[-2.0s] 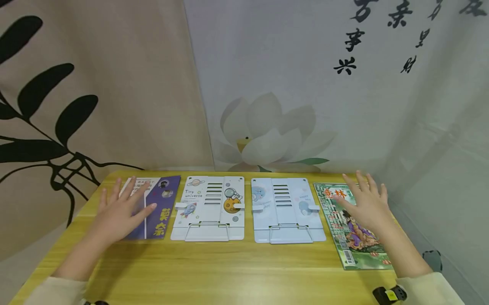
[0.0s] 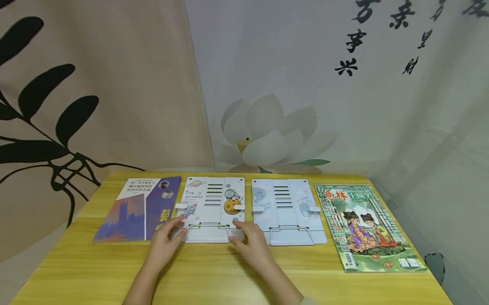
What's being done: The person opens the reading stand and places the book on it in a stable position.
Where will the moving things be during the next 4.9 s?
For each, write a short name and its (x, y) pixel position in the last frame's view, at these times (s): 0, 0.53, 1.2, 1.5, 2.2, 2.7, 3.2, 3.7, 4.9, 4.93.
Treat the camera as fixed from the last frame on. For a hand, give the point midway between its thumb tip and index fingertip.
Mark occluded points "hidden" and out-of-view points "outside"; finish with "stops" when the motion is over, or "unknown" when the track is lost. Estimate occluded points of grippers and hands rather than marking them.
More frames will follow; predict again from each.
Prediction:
left hand: (182, 223) (187, 229) (186, 229) (186, 230) (174, 205) (178, 187) (184, 189) (185, 188) (173, 178) (173, 178)
right hand: (227, 229) (222, 230) (221, 229) (221, 231) (237, 202) (238, 189) (235, 193) (235, 192) (238, 183) (239, 183)

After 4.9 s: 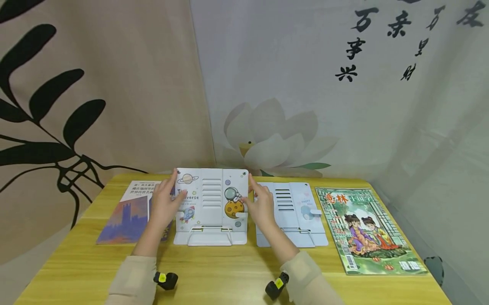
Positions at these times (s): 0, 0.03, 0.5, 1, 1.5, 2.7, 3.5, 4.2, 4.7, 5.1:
white reading stand with space cartoons: (212, 206) (211, 206) (212, 206) (209, 208) (208, 213) (201, 213) (201, 212) (206, 212) (209, 212) (212, 212)
left hand: (177, 180) (177, 179) (179, 172) (184, 164) (193, 164) (189, 174) (187, 172) (201, 174) (216, 175) (224, 178)
right hand: (241, 185) (241, 185) (242, 193) (230, 211) (212, 221) (219, 221) (222, 223) (224, 221) stops

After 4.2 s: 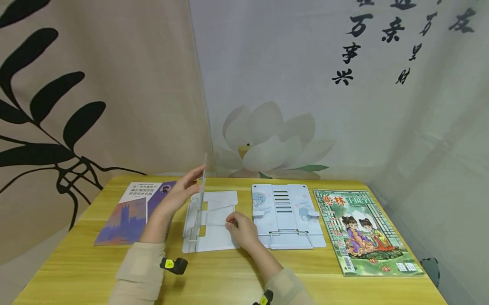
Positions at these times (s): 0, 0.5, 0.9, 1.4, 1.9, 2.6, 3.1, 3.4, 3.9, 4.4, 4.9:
white reading stand with space cartoons: (204, 213) (208, 213) (211, 213) (211, 212) (211, 213) (210, 213) (209, 220) (208, 225) (206, 229) (208, 227) (209, 217)
left hand: (200, 175) (215, 177) (223, 179) (221, 173) (220, 159) (222, 162) (213, 167) (205, 171) (192, 178) (177, 186) (177, 182)
right hand: (222, 222) (224, 221) (223, 222) (224, 217) (222, 215) (214, 219) (220, 224) (225, 225) (235, 219) (241, 201) (241, 187)

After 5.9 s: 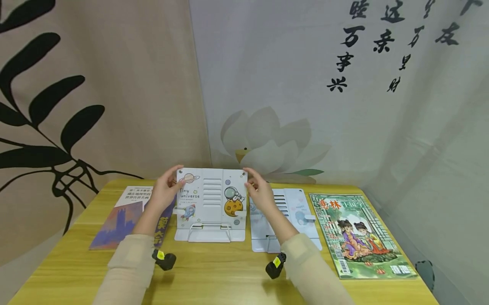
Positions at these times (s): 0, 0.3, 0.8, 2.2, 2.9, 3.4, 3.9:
left hand: (180, 173) (177, 174) (150, 186) (108, 214) (108, 218) (105, 222) (97, 223)
right hand: (240, 176) (238, 180) (219, 196) (159, 234) (158, 235) (157, 240) (156, 241)

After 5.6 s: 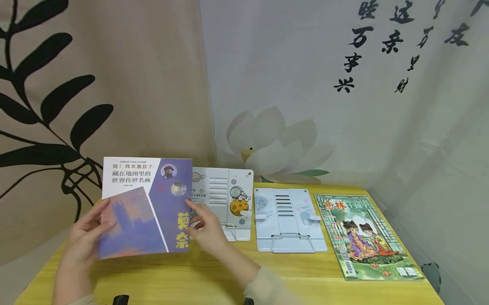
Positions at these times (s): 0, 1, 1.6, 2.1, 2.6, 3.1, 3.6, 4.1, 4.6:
purple and white art book: (146, 206) (194, 183) (210, 167) (215, 165) (216, 172) (218, 178) (217, 190) (214, 196) (216, 198)
left hand: (109, 209) (159, 177) (174, 156) (181, 153) (184, 155) (186, 159) (184, 171) (182, 177) (182, 177)
right hand: (182, 214) (228, 175) (237, 158) (240, 157) (242, 162) (243, 167) (239, 177) (238, 183) (238, 185)

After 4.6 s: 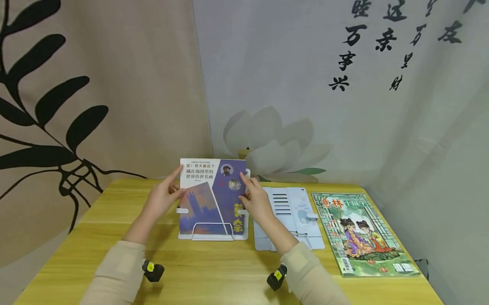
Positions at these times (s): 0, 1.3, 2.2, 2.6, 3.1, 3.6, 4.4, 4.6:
left hand: (180, 177) (253, 218) (265, 235) (267, 237) (266, 238) (270, 237) (271, 239) (268, 227)
right hand: (235, 184) (290, 217) (297, 233) (297, 235) (297, 236) (299, 236) (301, 237) (304, 229)

